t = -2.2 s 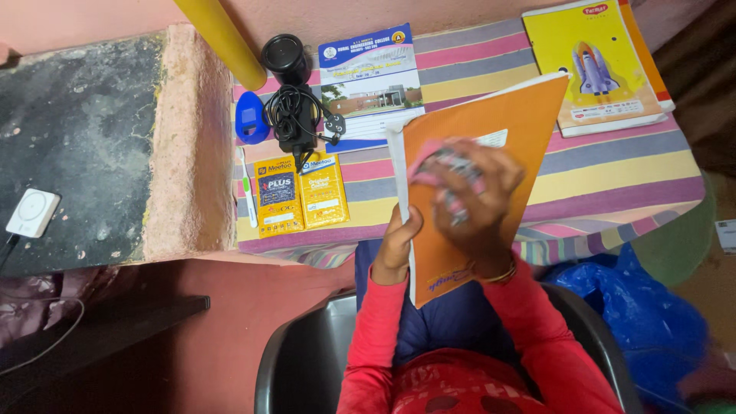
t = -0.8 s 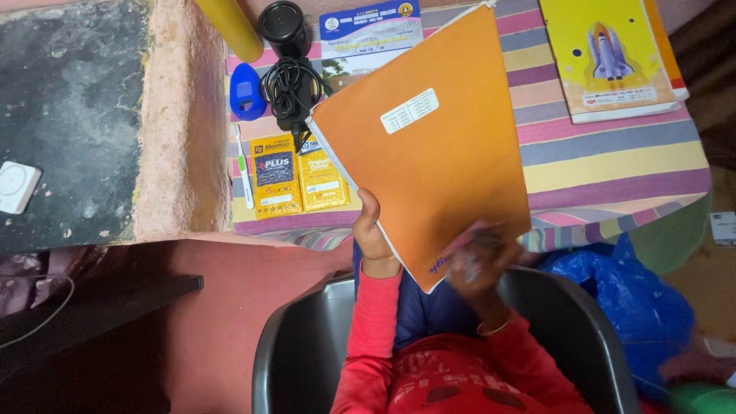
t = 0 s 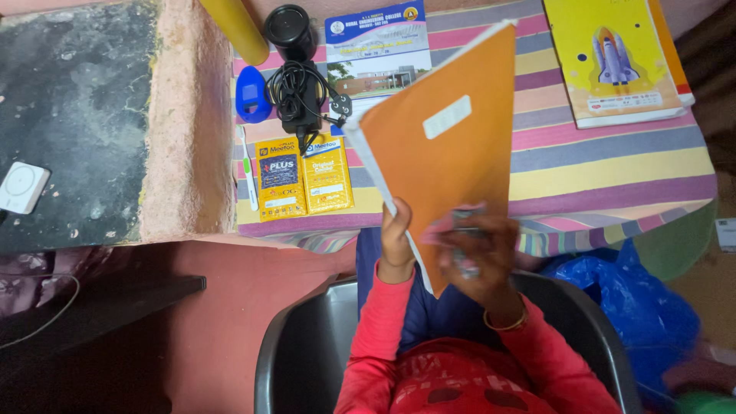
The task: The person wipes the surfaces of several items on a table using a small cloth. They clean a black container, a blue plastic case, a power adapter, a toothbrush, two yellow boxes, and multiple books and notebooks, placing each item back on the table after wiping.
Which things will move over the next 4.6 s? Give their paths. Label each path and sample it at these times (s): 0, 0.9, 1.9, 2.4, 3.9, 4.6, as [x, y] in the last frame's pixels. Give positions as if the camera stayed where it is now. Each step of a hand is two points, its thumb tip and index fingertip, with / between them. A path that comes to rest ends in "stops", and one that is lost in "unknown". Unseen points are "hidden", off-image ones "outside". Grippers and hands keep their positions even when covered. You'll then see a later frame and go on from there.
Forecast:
orange Rough notebook: [443, 155] [427, 143] [450, 193] [423, 155] [457, 94] [399, 75]
pink and grey cloth: [457, 237] [504, 227] [520, 102] [419, 235] [486, 194] [411, 156]
left hand: [396, 199]/[415, 176] [358, 194]/[388, 164] [402, 217]/[420, 194] [367, 204]/[399, 187] [424, 69]/[421, 47] [351, 105]/[349, 91]
right hand: [447, 240]/[447, 235] [492, 216]/[495, 215] [506, 113]/[509, 100] [407, 239]/[408, 229] [494, 160]/[497, 155] [420, 123]/[426, 123]

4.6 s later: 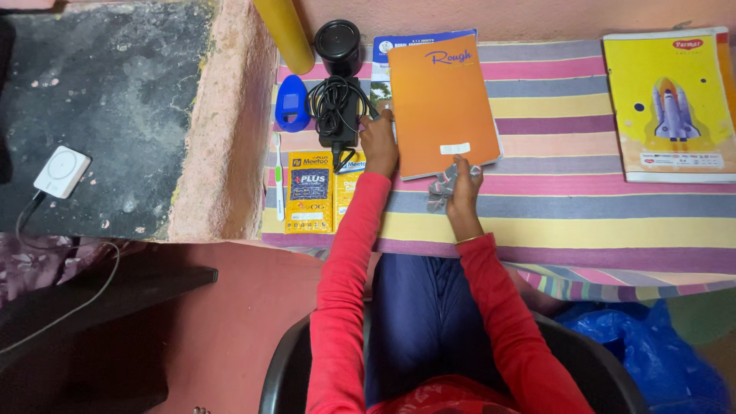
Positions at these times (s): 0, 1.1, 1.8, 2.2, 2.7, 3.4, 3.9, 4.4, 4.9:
orange Rough notebook: [443, 106] [410, 96] stops
pink and grey cloth: [444, 190] [464, 186] [548, 237] [567, 239] [566, 239] [585, 257] [558, 299] [485, 234] [545, 231]
yellow space shuttle notebook: [669, 107] [669, 107] [669, 107] [677, 110] [641, 121] [473, 236] [462, 268] [495, 254] [508, 256]
left hand: [388, 129]/[389, 115] [378, 130]/[384, 106] [603, 123]/[593, 110] [628, 118]/[614, 120] [616, 104]/[617, 95] [412, 257]/[426, 237] [413, 277]/[423, 252] [419, 267]/[459, 240] [443, 275]/[463, 246]
right hand: [458, 158]/[464, 158] [472, 150]/[469, 148] [553, 222]/[558, 215] [554, 225]/[568, 218] [570, 226]/[574, 218] [618, 234]/[591, 208] [541, 258]/[539, 221] [449, 261]/[470, 208] [513, 252]/[539, 204]

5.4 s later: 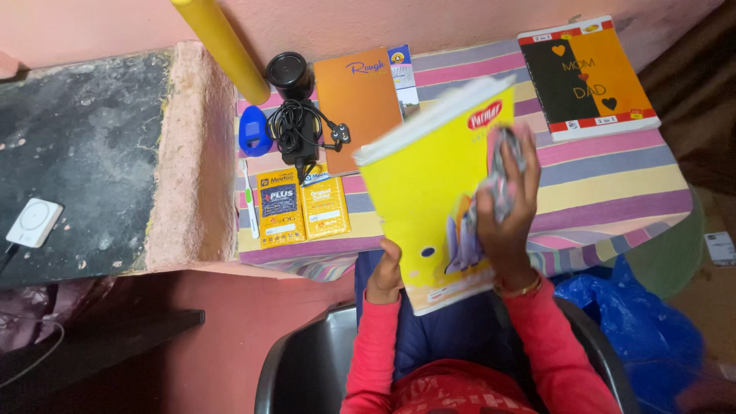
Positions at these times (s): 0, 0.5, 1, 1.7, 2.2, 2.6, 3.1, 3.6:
pink and grey cloth: [501, 175] [458, 250] [404, 263] [417, 280] [436, 181] [465, 246] [400, 264] [538, 240]
yellow space shuttle notebook: [443, 198] [409, 178] [408, 171] [441, 180] [430, 209] [403, 190] [419, 192] [441, 201]
left hand: [385, 239]/[420, 221] [347, 229]/[383, 201] [346, 231]/[385, 202] [372, 239]/[411, 215] [371, 248]/[410, 232] [351, 240]/[383, 212] [357, 237]/[396, 208] [357, 225]/[391, 203]
right hand: [488, 191]/[504, 145] [435, 240]/[443, 205] [390, 281]/[385, 249] [406, 289]/[404, 265] [419, 208]/[418, 163] [446, 257]/[448, 230] [393, 281]/[382, 256] [530, 233]/[523, 205]

